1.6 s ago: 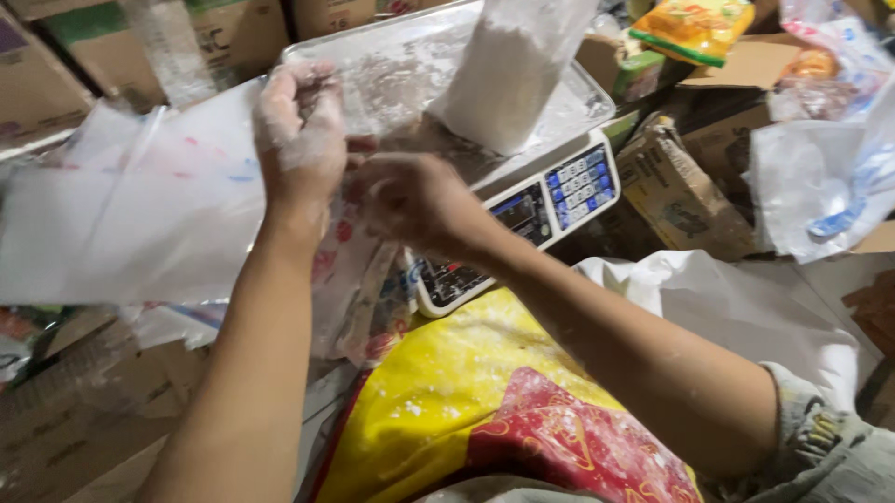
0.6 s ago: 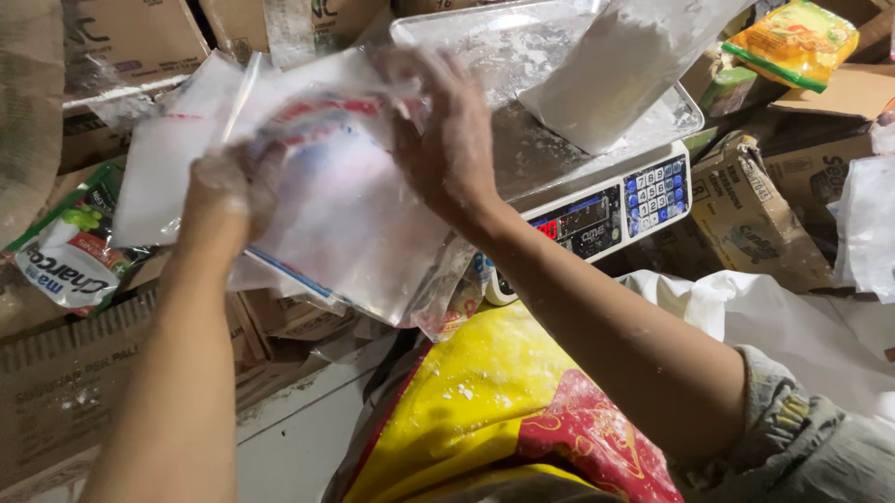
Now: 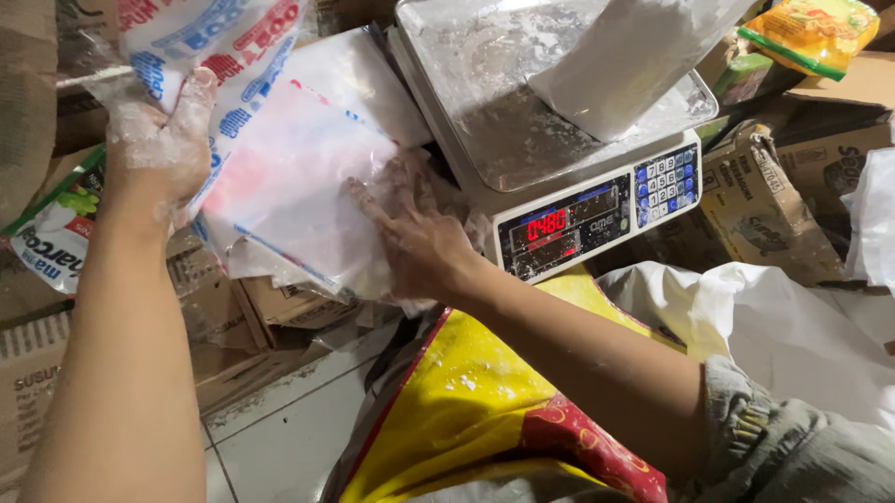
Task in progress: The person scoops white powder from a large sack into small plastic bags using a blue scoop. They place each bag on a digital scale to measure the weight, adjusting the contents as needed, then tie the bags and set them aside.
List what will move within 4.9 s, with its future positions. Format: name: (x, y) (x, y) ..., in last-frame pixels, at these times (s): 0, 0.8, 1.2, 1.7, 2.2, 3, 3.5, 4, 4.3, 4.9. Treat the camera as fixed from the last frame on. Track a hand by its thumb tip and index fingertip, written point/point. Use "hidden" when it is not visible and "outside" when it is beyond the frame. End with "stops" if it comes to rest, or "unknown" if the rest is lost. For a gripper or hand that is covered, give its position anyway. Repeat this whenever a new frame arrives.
blue scoop: outside outside outside outside outside outside outside (891, 418) (784, 396) (738, 358)
clear plastic bag with red and blue print: (224, 63) (354, 106) (391, 173) (390, 203) (393, 177) stops
left hand: (207, 82)/(208, 83) (300, 110)/(290, 140) (305, 204)/(329, 159) (458, 241)/(437, 165) (740, 360)/(734, 314) (749, 396)/(749, 365) (729, 375)/(726, 350) (750, 396)/(764, 370) (743, 405)/(762, 392) (739, 409)/(729, 413)
right hand: (383, 285)/(357, 183) (425, 81)/(401, 79) (471, 144)/(450, 127) (591, 208)/(580, 190) outside outside outside outside (812, 440)/(786, 421) (730, 380)/(723, 376)

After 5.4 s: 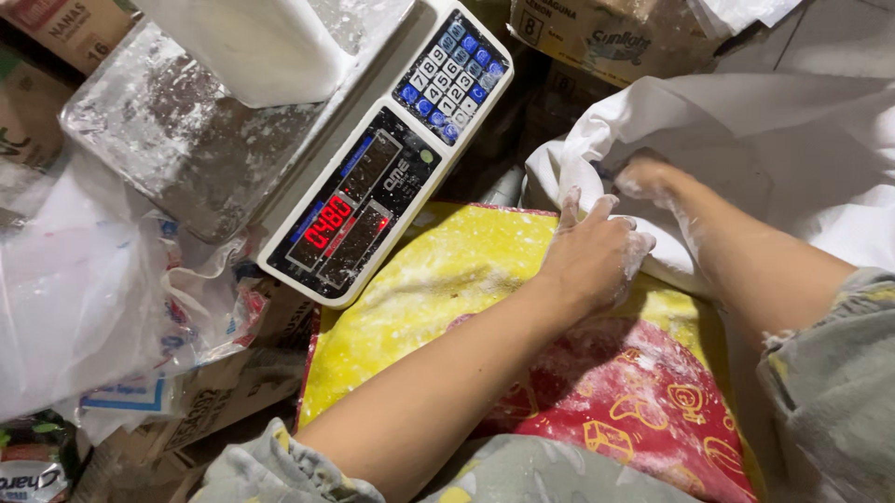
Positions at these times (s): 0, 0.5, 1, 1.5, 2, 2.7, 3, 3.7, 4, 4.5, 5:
blue scoop: (607, 173) (645, 183) (695, 182) (754, 171) (590, 49) outside outside outside outside outside outside
clear plastic bag of white powder: (255, 45) (255, 45) (255, 45) (255, 45) (255, 45) (246, 37) (216, 40) (157, 30) stops
left hand: (622, 262)/(640, 251) (624, 255)/(641, 217) (636, 260)/(643, 217) (606, 242)/(607, 201) (462, 178)/(438, 135) (316, 167)/(252, 119) (309, 168)/(230, 126) (369, 191)/(321, 152) (430, 217)/(399, 177) (453, 228)/(429, 191) (490, 223)/(464, 184)
right hand: (617, 185)/(622, 187) (669, 184)/(673, 188) (745, 188)/(741, 183) (826, 150)/(813, 151) outside outside outside outside outside outside outside

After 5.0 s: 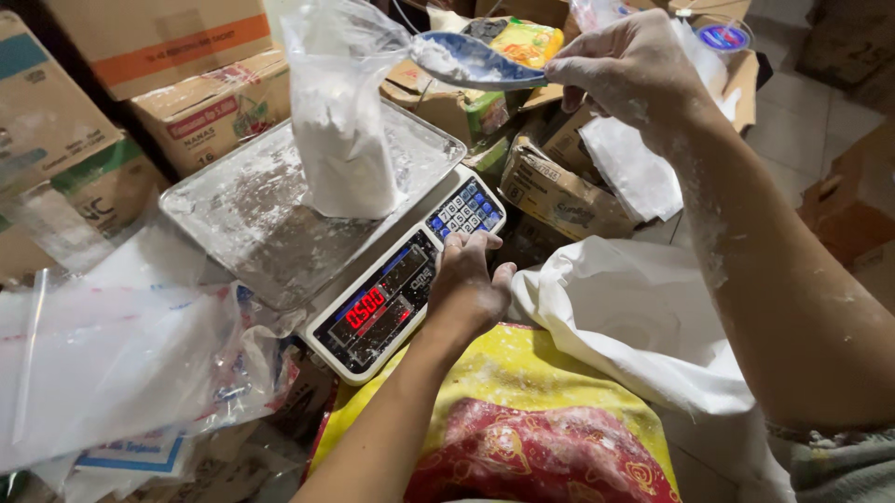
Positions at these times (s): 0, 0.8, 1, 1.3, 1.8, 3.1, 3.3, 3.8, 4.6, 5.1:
blue scoop: (489, 67) (682, 199) (729, 251) (722, 287) (698, 268) (715, 154) stops
left hand: (511, 266)/(493, 242) (572, 298)/(564, 271) (573, 305)/(564, 279) (573, 311)/(563, 286) (571, 314)/(563, 289) (641, 256)/(676, 198) (649, 230)/(706, 163) (696, 254)/(738, 225) (624, 215)/(623, 165) (492, 145)/(491, 102)
right hand: (554, 67)/(551, 70) (717, 211)/(711, 211) (762, 275)/(744, 267) (738, 317)/(721, 295) (721, 298)/(713, 285) (705, 210)/(700, 217) (744, 186)/(736, 194) (747, 189)/(735, 200) (605, 223)/(609, 190) (491, 115)/(483, 114)

